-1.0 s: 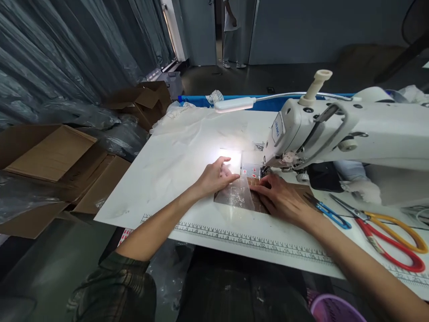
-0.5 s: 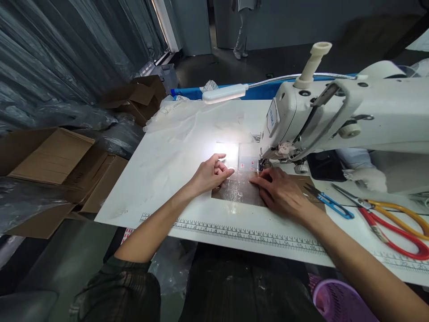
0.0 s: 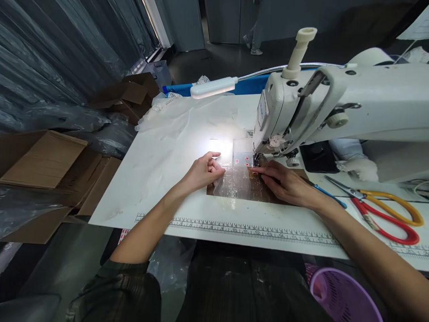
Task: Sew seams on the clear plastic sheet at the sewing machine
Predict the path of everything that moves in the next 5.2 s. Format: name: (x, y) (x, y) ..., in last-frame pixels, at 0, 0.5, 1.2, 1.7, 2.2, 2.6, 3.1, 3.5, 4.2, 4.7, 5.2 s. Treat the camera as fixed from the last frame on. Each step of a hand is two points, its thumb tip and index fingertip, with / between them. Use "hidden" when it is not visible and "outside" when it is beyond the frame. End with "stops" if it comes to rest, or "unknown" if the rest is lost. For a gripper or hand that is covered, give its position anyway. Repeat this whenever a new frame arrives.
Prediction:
clear plastic sheet: (235, 176) (235, 176) (236, 175) (242, 174) (245, 169) stops
left hand: (227, 171)/(223, 157) (227, 176)/(225, 158) (228, 177)/(226, 159) (243, 177)/(243, 177) (251, 172)/(255, 164) (250, 173)/(254, 162) (251, 173)/(254, 162) (251, 172)/(255, 162) (250, 174)/(256, 163) (251, 174)/(256, 163) (252, 174)/(253, 166)
right hand: (264, 178)/(250, 170) (259, 186)/(246, 178) (266, 192)/(249, 186) (263, 196)/(248, 190) (265, 183)/(252, 176) stops

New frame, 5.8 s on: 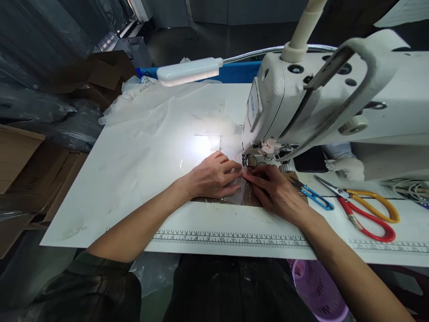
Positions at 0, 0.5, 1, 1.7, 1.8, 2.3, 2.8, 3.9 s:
clear plastic sheet: (234, 168) (234, 168) (234, 167) (235, 167) (235, 167) (232, 161) (232, 160) (229, 154)
left hand: (239, 186)/(240, 178) (242, 177)/(241, 167) (239, 177)/(236, 169) (235, 196)/(239, 193) (235, 197)/(238, 193) (237, 198)/(238, 190) (237, 194)/(241, 180) (238, 184)/(240, 166)
right hand: (254, 186)/(242, 177) (253, 186)/(242, 177) (265, 176)/(253, 168) (256, 184)/(244, 175) (256, 185)/(243, 176) (254, 183)/(243, 174) (253, 184)/(242, 172) unknown

